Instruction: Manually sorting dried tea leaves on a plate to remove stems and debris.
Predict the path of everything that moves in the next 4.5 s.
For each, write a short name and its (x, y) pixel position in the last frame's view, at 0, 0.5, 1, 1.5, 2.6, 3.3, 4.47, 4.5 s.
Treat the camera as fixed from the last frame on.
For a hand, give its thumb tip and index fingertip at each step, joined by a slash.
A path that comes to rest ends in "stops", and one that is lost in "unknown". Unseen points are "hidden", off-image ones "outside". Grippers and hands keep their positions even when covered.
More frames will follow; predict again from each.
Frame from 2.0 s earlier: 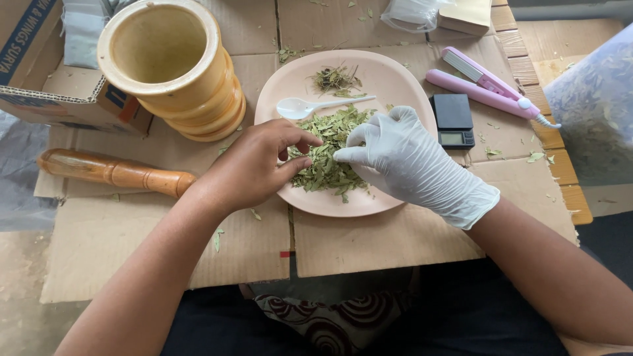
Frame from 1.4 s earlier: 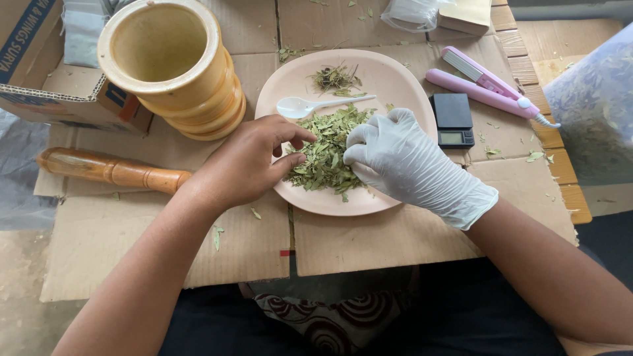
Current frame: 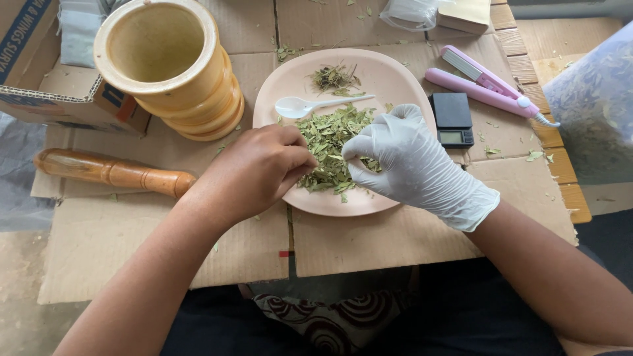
left hand: (306, 170)/(305, 172) (323, 163)/(321, 159) (329, 166)/(326, 160) (329, 166)/(322, 164) (325, 150)/(324, 148) (304, 148)/(307, 136) (302, 166)/(299, 161) (302, 165)/(300, 160)
right hand: (350, 156)/(357, 160) (346, 153)/(350, 162) (349, 152)/(353, 162) (346, 152)/(356, 165) (339, 150)/(335, 149) (340, 68)/(337, 62) (393, 151)/(379, 141) (392, 151)/(379, 141)

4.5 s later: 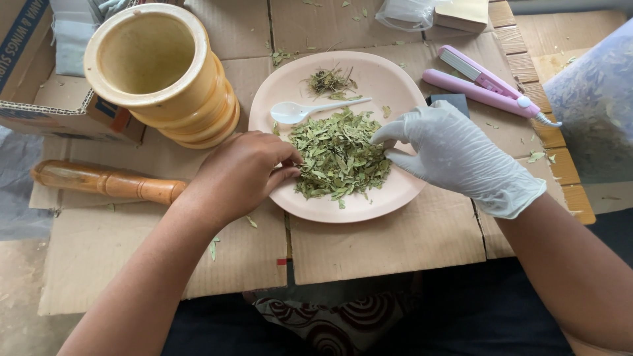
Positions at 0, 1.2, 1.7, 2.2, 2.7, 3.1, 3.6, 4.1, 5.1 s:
left hand: (298, 172)/(296, 167) (329, 154)/(327, 151) (332, 148)/(334, 147) (331, 154)/(336, 143) (329, 159)/(332, 120) (323, 158)/(325, 116) (323, 148)/(326, 119) (312, 151)/(318, 127) (299, 171)/(304, 161)
right hand: (389, 156)/(376, 146) (357, 160)/(365, 158) (352, 155)/(357, 156) (355, 153)/(357, 155) (349, 151)/(350, 154) (350, 154)/(340, 137) (343, 143)/(332, 138) (340, 76)/(332, 55) (381, 151)/(369, 143)

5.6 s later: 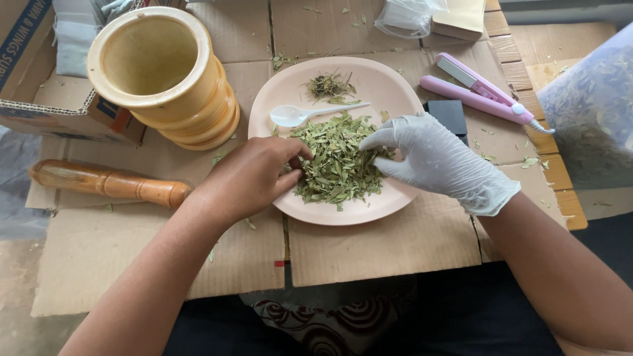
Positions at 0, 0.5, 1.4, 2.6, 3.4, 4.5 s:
small leafy tea stem: hidden hidden (321, 165) (324, 151) (325, 152) (330, 149)
left hand: (296, 173)/(308, 160) (293, 171)/(308, 143) (305, 174)/(310, 169) (315, 152)/(322, 152) (314, 155)/(320, 154) (325, 159)/(330, 155)
right hand: (377, 163)/(359, 152) (369, 150)/(355, 131) (337, 171)/(326, 162) (343, 154)/(336, 147) (338, 163)/(329, 152) (340, 155)/(334, 151)

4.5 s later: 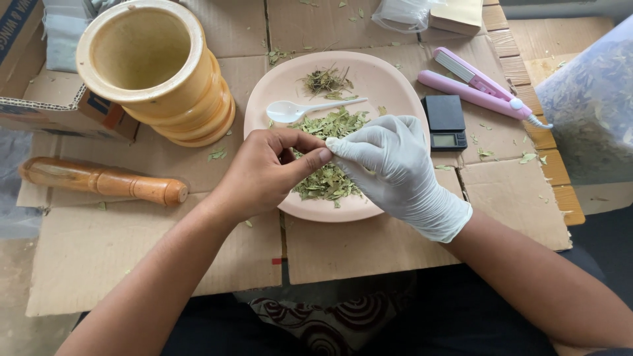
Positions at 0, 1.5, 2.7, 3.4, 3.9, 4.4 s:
left hand: (323, 155)/(327, 151) (309, 159)/(314, 156) (300, 165)/(315, 162) (325, 141)/(327, 131) (314, 141)/(329, 113) (280, 138)/(290, 116)
right hand: (338, 150)/(331, 146) (352, 132)/(346, 124) (342, 129)/(344, 134) (331, 143)/(331, 137) (338, 126)/(335, 130) (318, 75)/(319, 40)

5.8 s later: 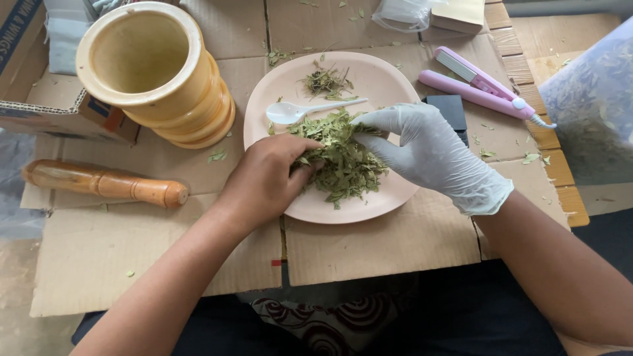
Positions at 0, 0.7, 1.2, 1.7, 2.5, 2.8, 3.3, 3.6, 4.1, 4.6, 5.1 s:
dried green tea leaves: (337, 154) (334, 152) (334, 152) (329, 152) (321, 151) (322, 152) (326, 155) stops
left hand: (310, 167)/(321, 144) (301, 146)/(315, 126) (298, 148)/(313, 125) (303, 151)/(314, 127) (314, 149)/(317, 125) (312, 146)/(315, 122) (321, 162)/(322, 128) (331, 154)/(332, 143) (324, 146)/(327, 143) (313, 141)/(312, 127) (279, 144)/(287, 128)
right hand: (346, 142)/(336, 129) (359, 134)/(344, 122) (363, 138)/(345, 125) (365, 154)/(336, 127) (329, 154)/(325, 156) (332, 151)/(329, 150) (335, 143)/(333, 142) (334, 147)/(335, 141) (337, 146)/(336, 141) (337, 116)/(337, 117) (333, 70)/(328, 61)

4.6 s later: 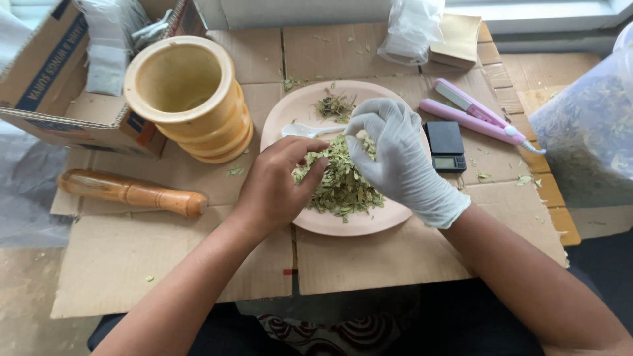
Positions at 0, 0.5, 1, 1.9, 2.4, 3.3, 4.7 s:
left hand: (328, 157)/(327, 145) (295, 159)/(303, 146) (304, 195)/(300, 160) (324, 183)/(326, 163) (334, 178)/(337, 170) (328, 172)/(326, 167) (331, 175)/(336, 167)
right hand: (350, 136)/(350, 137) (345, 95)/(341, 87) (367, 171)/(353, 150) (347, 174)/(341, 167) (346, 180)/(339, 144) (348, 178)/(342, 167) (347, 175)/(345, 170)

